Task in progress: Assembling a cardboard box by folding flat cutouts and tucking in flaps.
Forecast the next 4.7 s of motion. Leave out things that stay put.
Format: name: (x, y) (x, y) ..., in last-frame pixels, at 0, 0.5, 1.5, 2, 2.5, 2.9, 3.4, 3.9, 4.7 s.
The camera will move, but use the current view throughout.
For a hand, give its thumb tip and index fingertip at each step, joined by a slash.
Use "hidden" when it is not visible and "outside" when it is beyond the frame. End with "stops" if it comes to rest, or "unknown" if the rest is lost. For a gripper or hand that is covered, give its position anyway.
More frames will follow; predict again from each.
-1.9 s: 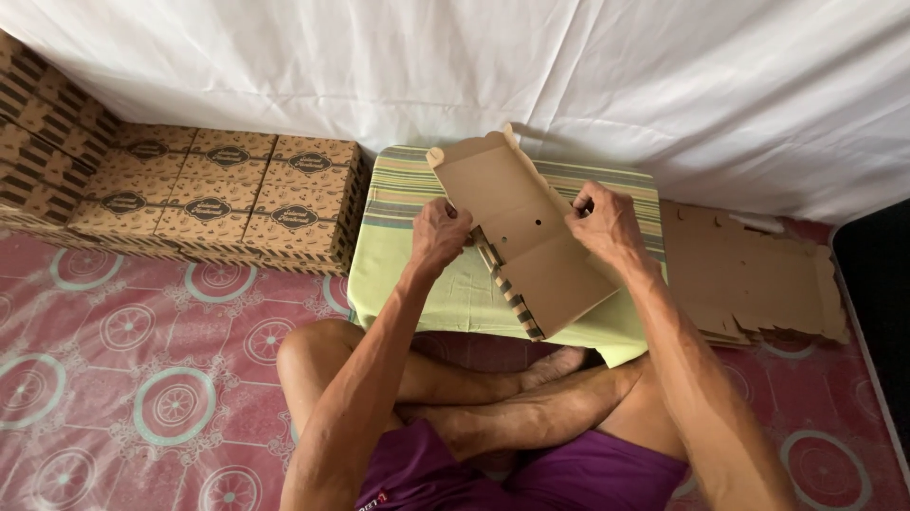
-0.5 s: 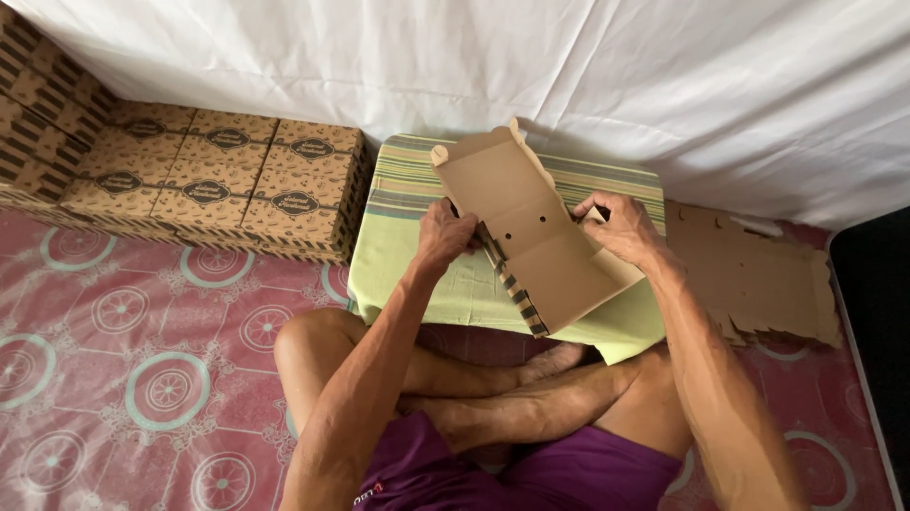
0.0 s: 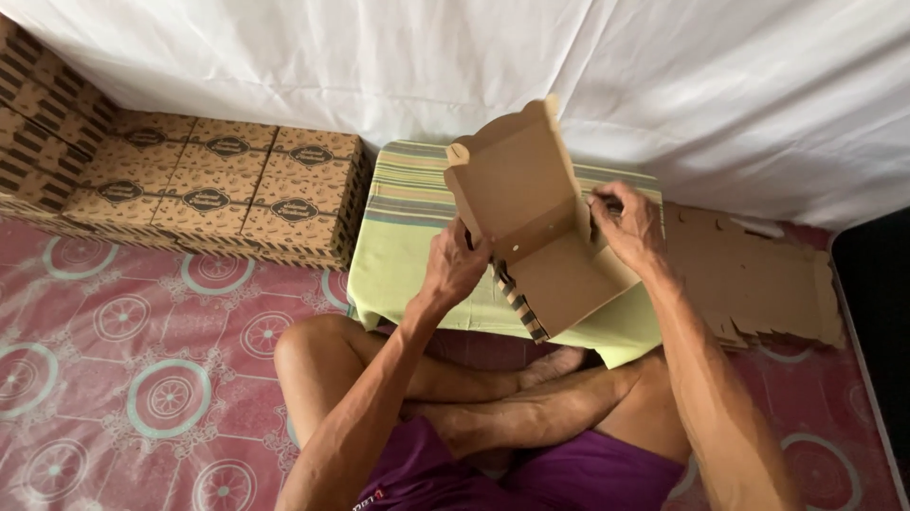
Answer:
left hand: (492, 233)/(479, 241) (504, 249)/(484, 262) (479, 248)/(473, 261) (506, 272)/(499, 284) (495, 282)/(504, 290) (498, 281)/(501, 292) (507, 278)/(506, 289) (496, 273)/(499, 286) (509, 268)/(500, 285)
right hand: (591, 201)/(596, 194) (510, 273)/(510, 271) (509, 269)/(510, 275) (515, 270)/(514, 277) (513, 268)/(517, 276) (515, 267)/(517, 276) (517, 257)/(518, 264) (509, 268)/(510, 275) (606, 230)/(602, 225)

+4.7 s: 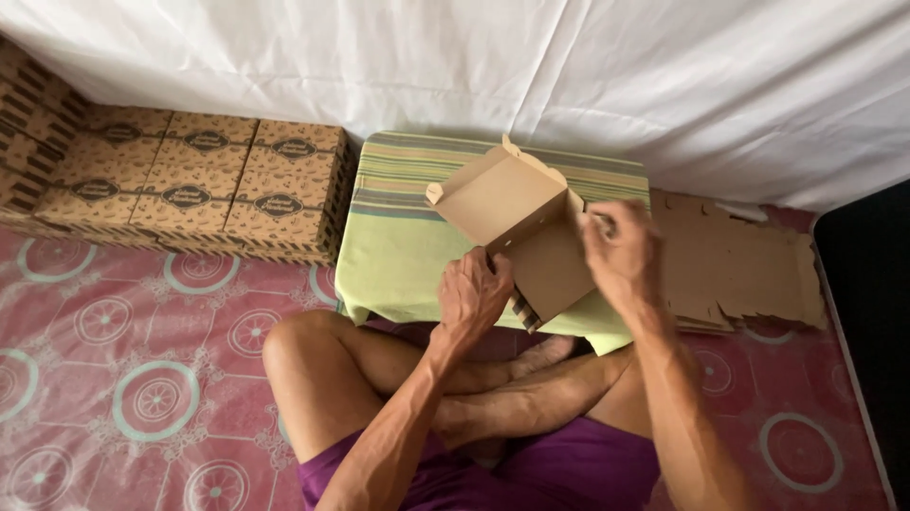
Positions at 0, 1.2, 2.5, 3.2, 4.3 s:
brown cardboard box with striped sides: (529, 230) (465, 204) stops
left hand: (497, 259)/(488, 276) (522, 245)/(503, 257) (505, 263)/(494, 270) (507, 274)/(497, 282) (505, 277)/(499, 283)
right hand: (592, 218)/(588, 213) (537, 260)/(538, 253) (518, 269)/(527, 264) (516, 274)/(524, 267) (527, 265)/(522, 283)

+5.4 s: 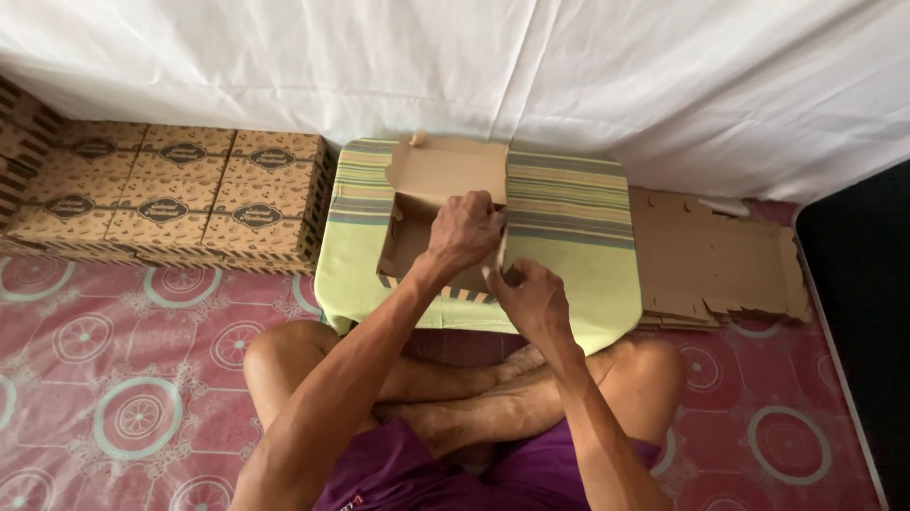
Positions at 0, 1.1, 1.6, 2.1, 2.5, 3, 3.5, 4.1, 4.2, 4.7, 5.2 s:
brown cardboard box with striped sides: (444, 213) (443, 223) (442, 225) (440, 223) (441, 224) (441, 224) (443, 217) (485, 214) (486, 214) (494, 215) (497, 218)
left hand: (500, 219)/(489, 225) (490, 239)/(487, 235) (486, 244)/(484, 248) (487, 248)/(485, 252) (486, 235)/(483, 243) (486, 247)/(475, 253) (505, 288)/(472, 290) (446, 280)/(444, 287) (445, 278)/(444, 284) (443, 272)/(442, 276) (446, 269)/(439, 278)
right hand: (493, 276)/(509, 293) (511, 248)/(509, 256) (505, 249)/(507, 254) (498, 250)/(503, 252) (497, 246)/(501, 251) (509, 254)/(503, 255) (512, 256)/(484, 251) (490, 265)/(484, 264) (492, 266)/(487, 266) (492, 270)/(489, 271) (489, 272)/(491, 274)

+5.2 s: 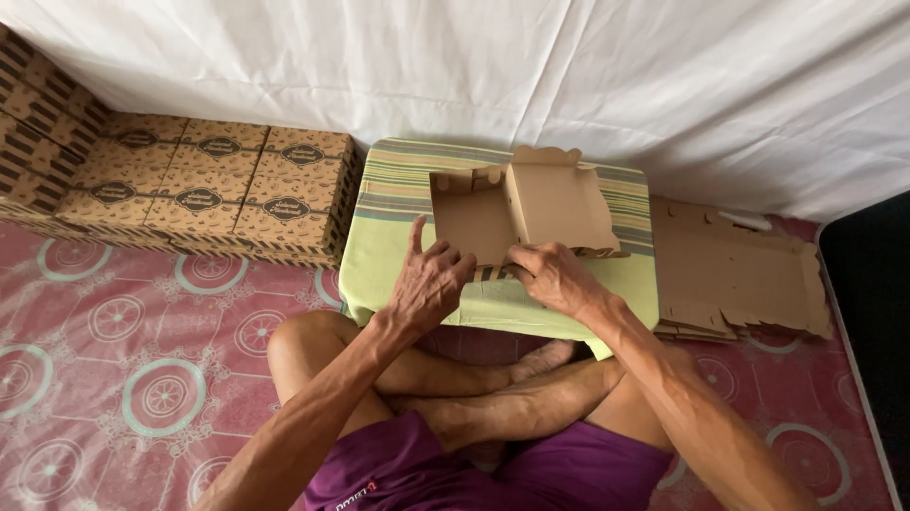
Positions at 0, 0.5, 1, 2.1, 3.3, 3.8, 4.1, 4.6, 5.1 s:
brown cardboard box with striped sides: (520, 214) (518, 213) (523, 219) (526, 218) (516, 222) (510, 215) (509, 224) (503, 229) (505, 216)
left hand: (468, 262)/(461, 269) (465, 266)/(460, 272) (457, 270)/(457, 276) (478, 289)/(469, 257) (477, 214)/(460, 218) (473, 218)/(457, 203) (475, 244)/(440, 260) (415, 186)/(417, 205) (442, 169)/(412, 139)
right hand: (510, 267)/(511, 269) (508, 273)/(505, 272) (514, 275)/(515, 279) (529, 279)/(523, 280) (576, 270)/(551, 266) (567, 301)/(545, 285) (585, 285)/(573, 280) (564, 210)/(574, 185) (557, 173)/(559, 144)

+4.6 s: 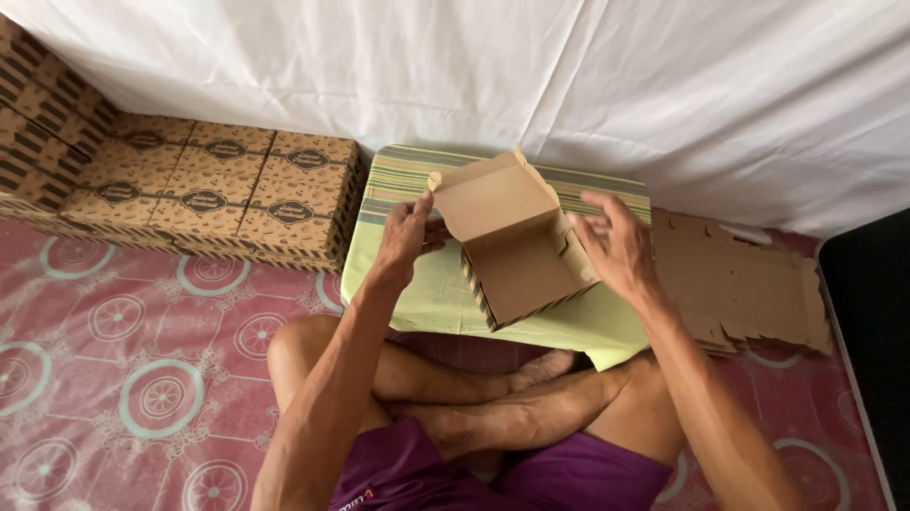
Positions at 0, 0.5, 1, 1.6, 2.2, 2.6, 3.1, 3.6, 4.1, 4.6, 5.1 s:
brown cardboard box with striped sides: (512, 236) (514, 223) (515, 225) (519, 229) (518, 228) (530, 224) (531, 227) (540, 229) stops
left hand: (427, 191)/(427, 209) (454, 174)/(426, 144) (447, 174)/(430, 136) (439, 178)/(452, 160) (467, 180)/(452, 163) (466, 192)/(452, 179) (471, 195)/(458, 187) (482, 203)/(466, 200) (489, 218)/(476, 204) (492, 222)/(480, 208) (477, 213)/(470, 214)
right hand: (573, 219)/(583, 195) (566, 183)/(569, 154) (560, 154)/(561, 132) (570, 155)/(559, 118) (567, 149)/(560, 131) (591, 149)/(590, 119) (515, 200)/(522, 183) (479, 197)/(487, 205) (484, 197)/(488, 215) (494, 201)/(496, 216) (487, 202)/(489, 209)

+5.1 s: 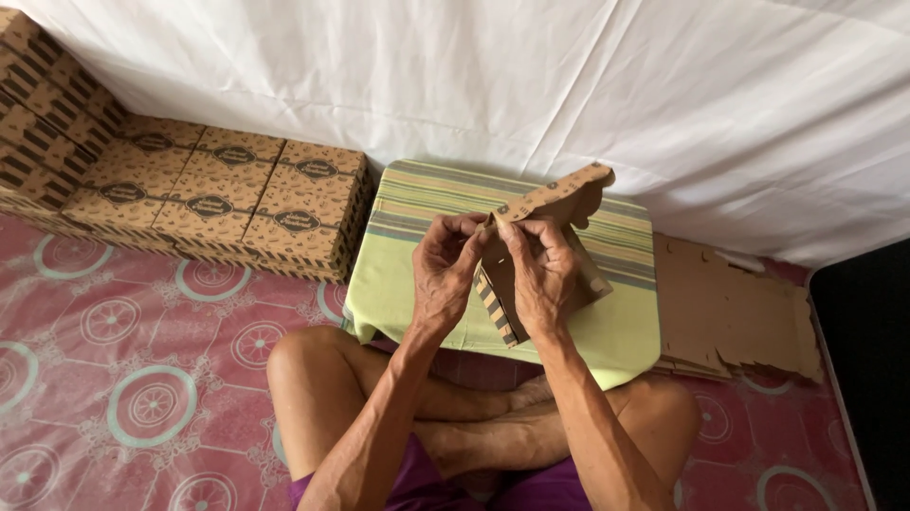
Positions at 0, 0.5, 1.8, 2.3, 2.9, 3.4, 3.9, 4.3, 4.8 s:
left hand: (489, 233)/(481, 233) (491, 234)/(483, 233) (493, 233)/(485, 236) (496, 236)/(490, 236) (490, 240)/(480, 222) (490, 245)/(489, 227) (476, 239)/(489, 222) (482, 234)/(494, 218) (488, 233)/(496, 217)
right hand: (498, 221)/(499, 228) (502, 225)/(501, 239) (495, 241)/(501, 238) (504, 236)/(504, 239) (507, 227)/(501, 236) (488, 230)/(496, 239) stops

